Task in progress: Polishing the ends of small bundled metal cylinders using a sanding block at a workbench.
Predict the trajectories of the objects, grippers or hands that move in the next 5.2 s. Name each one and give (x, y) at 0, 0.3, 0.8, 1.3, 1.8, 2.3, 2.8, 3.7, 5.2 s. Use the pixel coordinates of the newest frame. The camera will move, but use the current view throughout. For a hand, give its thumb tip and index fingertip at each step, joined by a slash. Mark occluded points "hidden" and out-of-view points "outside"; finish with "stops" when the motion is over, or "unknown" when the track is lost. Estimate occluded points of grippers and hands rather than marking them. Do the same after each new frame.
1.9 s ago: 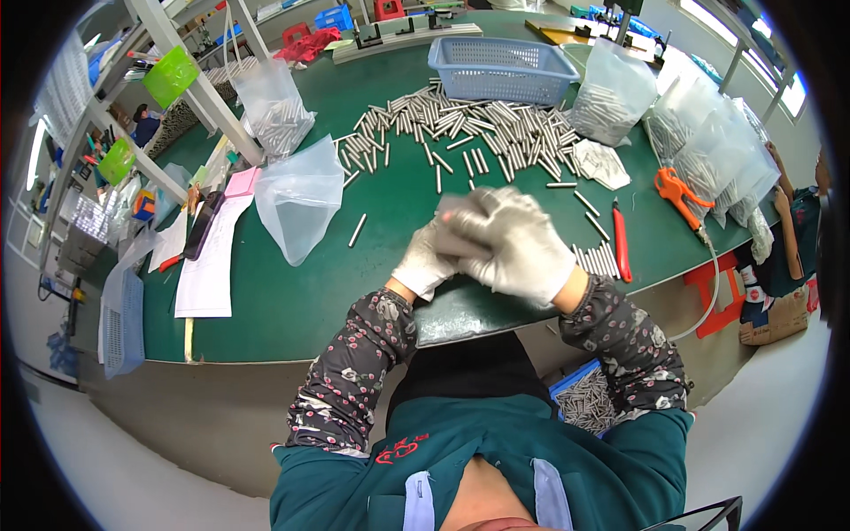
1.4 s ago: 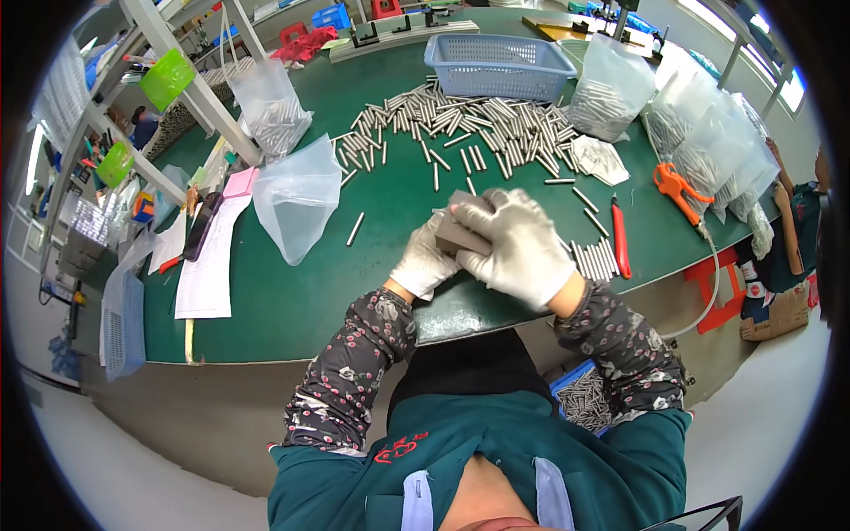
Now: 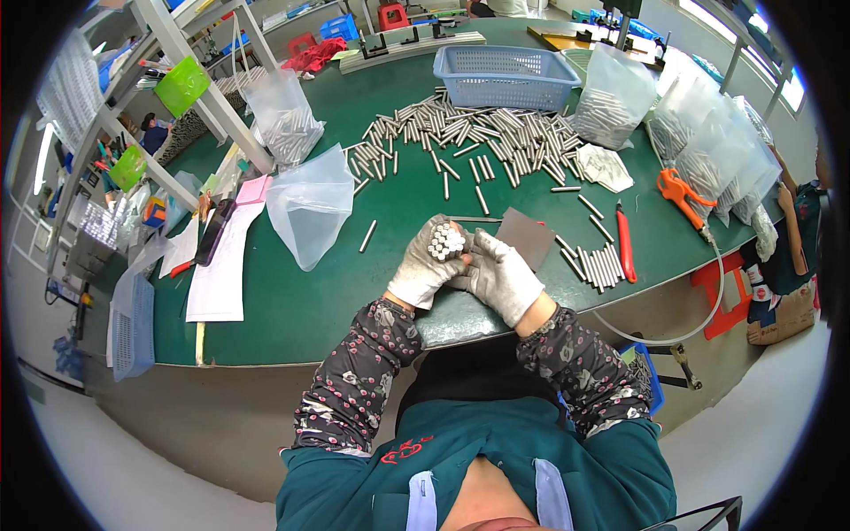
brown-grey sanding block: (525, 239) (525, 239) (514, 227) (477, 223) (505, 236) (487, 269) (493, 261) (508, 205) (503, 231)
right hand: (478, 232)/(448, 227) (484, 248)/(482, 230) (500, 262)/(506, 209) (481, 237)/(472, 196) (495, 259)/(504, 215) (501, 301)/(498, 260) (496, 288)/(492, 241) (507, 226)/(501, 199) (498, 250)/(506, 201)

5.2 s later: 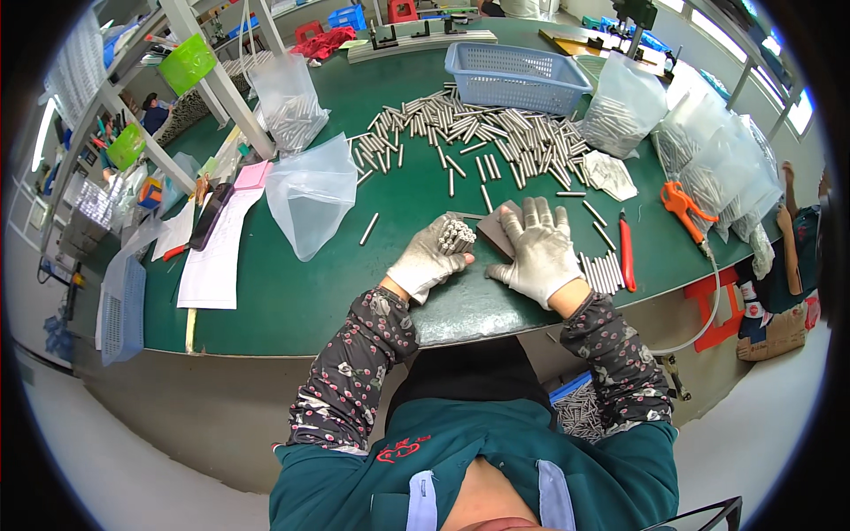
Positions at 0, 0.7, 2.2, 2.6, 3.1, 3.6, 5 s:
brown-grey sanding block: (506, 231) (529, 189) (497, 242) (468, 246) (491, 199) (492, 197) (514, 222)
left hand: (469, 262)/(467, 222) (470, 262)/(469, 220) (467, 276)/(464, 228) (467, 272)/(457, 206) (467, 267)/(444, 197) (464, 268)/(432, 193) (458, 271)/(442, 197)
right hand: (499, 250)/(511, 202) (510, 222)/(507, 185) (491, 269)/(495, 227) (477, 280)/(467, 238) (493, 232)/(482, 207) (489, 228)/(477, 203) (513, 249)/(512, 209)

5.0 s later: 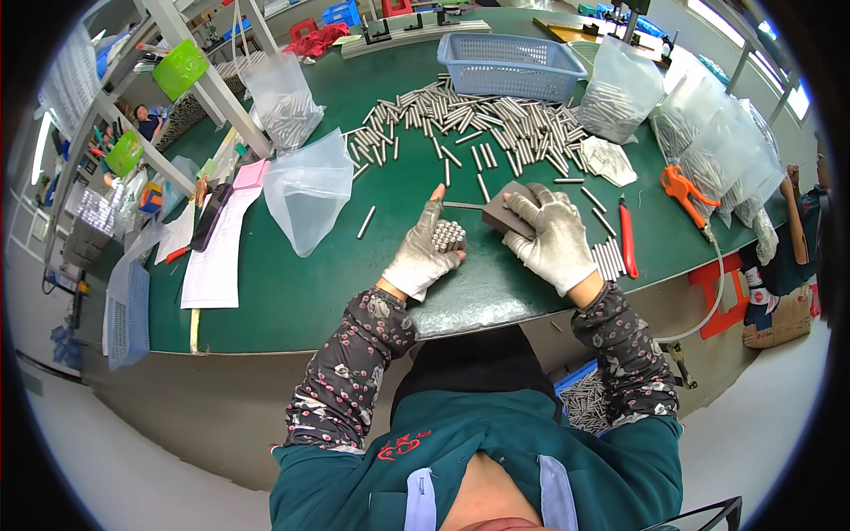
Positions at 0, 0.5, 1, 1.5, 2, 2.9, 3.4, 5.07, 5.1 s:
brown-grey sanding block: (513, 211) (516, 203) (514, 205) (556, 202) stops
thin metal file with red handle: (470, 206) (470, 206) (470, 206) (479, 206) (483, 194) (464, 234) (459, 229) (473, 235) (473, 235)
left hand: (459, 261)/(441, 187) (460, 262)/(446, 189) (460, 263)/(449, 190) (463, 263)/(459, 224) (463, 263)/(462, 219) (464, 258)/(458, 218) (457, 253)/(451, 220) stops
right hand: (513, 238)/(511, 198) (503, 238)/(503, 196) (517, 235)/(512, 195) (500, 217)/(497, 207) (494, 201)/(492, 196) (473, 240)/(472, 237) (466, 235)/(469, 234) (482, 240)/(482, 239) (481, 240)/(481, 239)

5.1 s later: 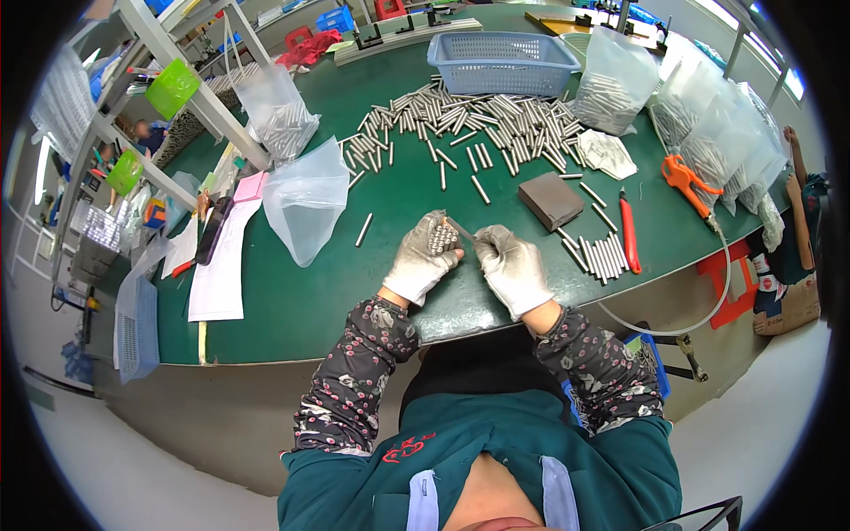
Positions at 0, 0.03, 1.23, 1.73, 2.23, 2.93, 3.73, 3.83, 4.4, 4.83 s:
bundle of small metal cylinders: (442, 239) (443, 238) (447, 237) (446, 239) (446, 239) hidden hidden (453, 239) (429, 252) (425, 254)
brown-grey sanding block: (550, 200) (550, 200) (550, 200) (550, 200) (548, 199) (457, 236) (449, 231) (501, 176) (473, 242) (468, 244)
thin metal file with red handle: (470, 238) (470, 238) (488, 227) (490, 213) (491, 243) stops
left hand: (463, 256)/(449, 217) (463, 256)/(449, 217) (463, 253)/(452, 218) (463, 259)/(454, 218) (460, 262)/(450, 214) (459, 258)/(440, 197) (461, 258)/(438, 197) (461, 262)/(443, 199) (450, 277)/(445, 222) (446, 278)/(438, 219)
right hand: (479, 242)/(480, 240) (478, 242)/(479, 241) (496, 228)/(497, 227) (500, 215)/(500, 215) (522, 216)/(524, 194) (489, 253)/(474, 222) (481, 234)/(467, 210) (499, 211)/(490, 185) (489, 264)/(476, 231) (488, 265)/(476, 233)

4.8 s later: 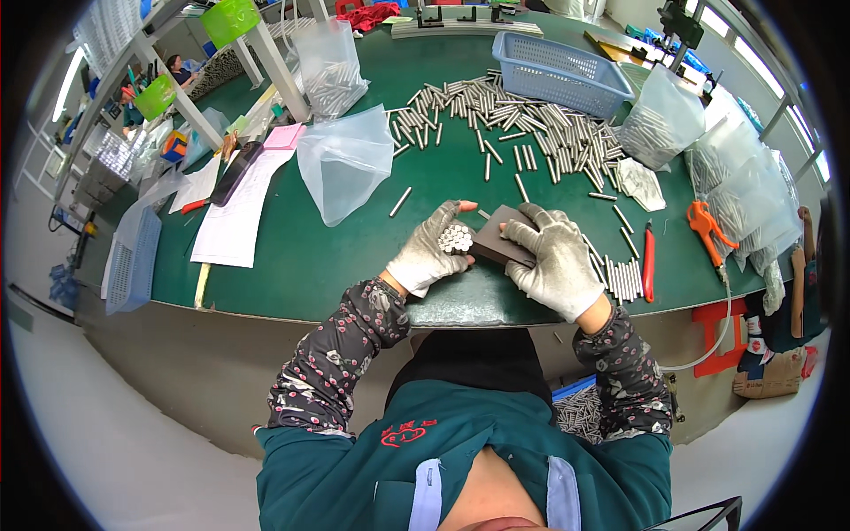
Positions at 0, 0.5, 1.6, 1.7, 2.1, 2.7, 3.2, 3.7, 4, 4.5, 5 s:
bundle of small metal cylinders: (456, 239) hidden (461, 236) (461, 234) (463, 233) (460, 232) (456, 235) (443, 239) (446, 233) (438, 231) (463, 347)
brown-grey sanding block: (505, 238) (475, 250) (487, 207) (504, 190) (498, 201) (536, 204) (535, 200) (553, 224) stops
orange air blow gun with hose: (708, 228) (708, 228) (708, 228) (708, 228) (708, 228) (708, 228) (708, 228) (708, 228) (712, 229) (695, 230) (779, 330)
left hand: (471, 267)/(475, 207) (478, 263)/(474, 201) (476, 246)/(451, 180) (477, 259)/(451, 183) (477, 259)/(452, 181) (469, 263)/(452, 180) (468, 266)/(451, 180) (455, 266)/(442, 186) (459, 261)/(448, 182) (465, 252)/(434, 180) (484, 376)/(487, 300)
right hand: (518, 262)/(512, 229) (502, 268)/(489, 233) (502, 233)/(491, 205) (505, 230)/(493, 202) (512, 225)/(499, 196) (533, 226)/(531, 198) (526, 236)/(520, 205) (670, 238)/(683, 224) (706, 251)/(711, 248) (703, 256)/(703, 249) (757, 328)/(764, 350)

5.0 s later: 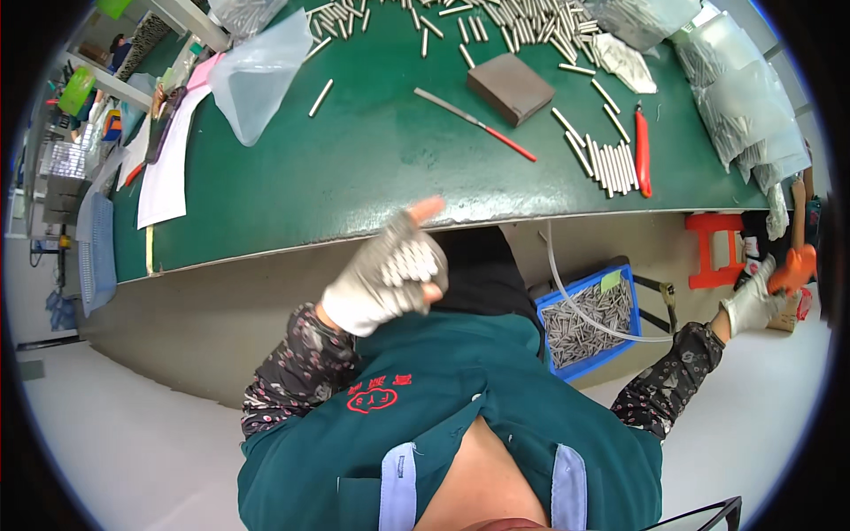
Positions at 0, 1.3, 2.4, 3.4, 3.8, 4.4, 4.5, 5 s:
bundle of small metal cylinders: (410, 263) (441, 297) stops
orange air blow gun with hose: (794, 269) (555, 304) (540, 296) (537, 296) (548, 304) (548, 301) (548, 298) (540, 299)
left hand: (440, 300)/(437, 200) (443, 308)/(450, 288) (442, 312)/(449, 289) (443, 315)/(451, 288) (442, 314)/(449, 292) stops
right hand: (770, 259)/(776, 286) (565, 319)/(566, 300) (549, 312)/(571, 307) (542, 318)/(567, 314) (557, 318)/(574, 315) (553, 322)/(571, 317) (553, 320)/(571, 315) (548, 314)/(569, 311)

